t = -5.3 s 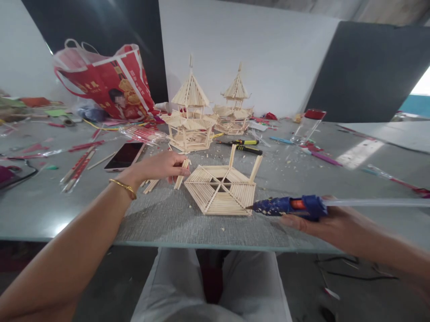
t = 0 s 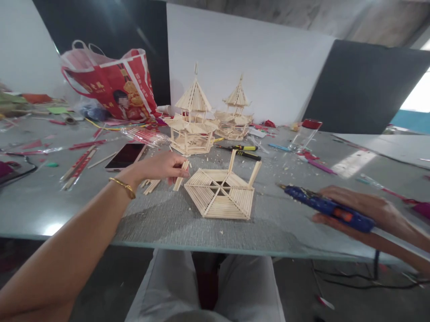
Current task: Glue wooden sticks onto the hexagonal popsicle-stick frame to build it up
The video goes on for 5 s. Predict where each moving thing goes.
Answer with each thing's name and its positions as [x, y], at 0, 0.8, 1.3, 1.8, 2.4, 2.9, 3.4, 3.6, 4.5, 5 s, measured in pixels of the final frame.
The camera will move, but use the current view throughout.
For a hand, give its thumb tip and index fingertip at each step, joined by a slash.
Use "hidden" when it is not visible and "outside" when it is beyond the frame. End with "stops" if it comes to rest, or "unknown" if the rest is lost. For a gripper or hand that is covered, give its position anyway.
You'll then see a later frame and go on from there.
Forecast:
blue hot glue gun: [329, 207] [296, 177] stops
small bunch of short wooden sticks: [181, 176] [196, 160] [239, 173] [245, 167] [247, 176] [248, 181] [250, 192] stops
left hand: [189, 176]/[180, 177] [204, 155]/[196, 161] [257, 168]/[241, 172] [258, 168]/[250, 172] [268, 168]/[255, 171] [260, 176]/[250, 180] [256, 188]/[251, 192] [256, 190]/[252, 194] [259, 193]/[256, 197] [259, 194]/[255, 198]
right hand: [317, 214]/[321, 206] [291, 167]/[289, 164] [245, 181]/[230, 194] [244, 188]/[236, 198] [242, 200]/[241, 210] [247, 205]/[243, 200] [271, 181]/[262, 177] [267, 183]/[259, 178] [269, 187]/[256, 183] [267, 188]/[256, 184]

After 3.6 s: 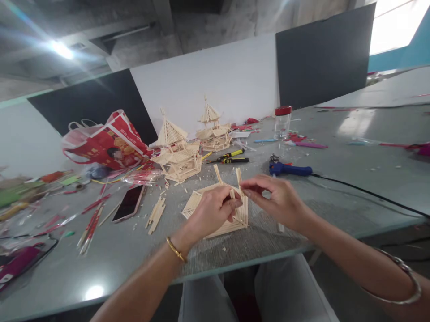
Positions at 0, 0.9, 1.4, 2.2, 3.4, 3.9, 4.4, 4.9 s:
right hand: [248, 191]/[240, 188] [253, 193]/[242, 192] [252, 194]/[243, 193] [253, 195]/[243, 194] [249, 204]/[232, 192] [249, 206]/[232, 193] [251, 199]/[239, 197] [249, 204]/[241, 207]

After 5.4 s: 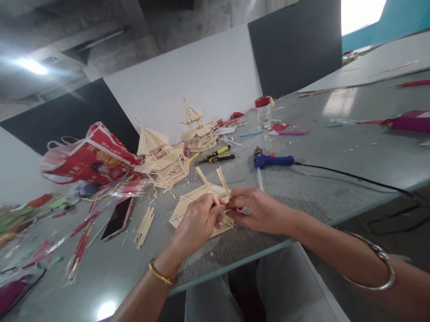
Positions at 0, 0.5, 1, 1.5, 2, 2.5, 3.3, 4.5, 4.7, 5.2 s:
right hand: [230, 212]/[223, 217] [226, 215]/[221, 224] [226, 217]/[223, 227] [227, 217]/[223, 227] [228, 217]/[223, 228] [228, 217]/[223, 227] [228, 216]/[221, 224] unknown

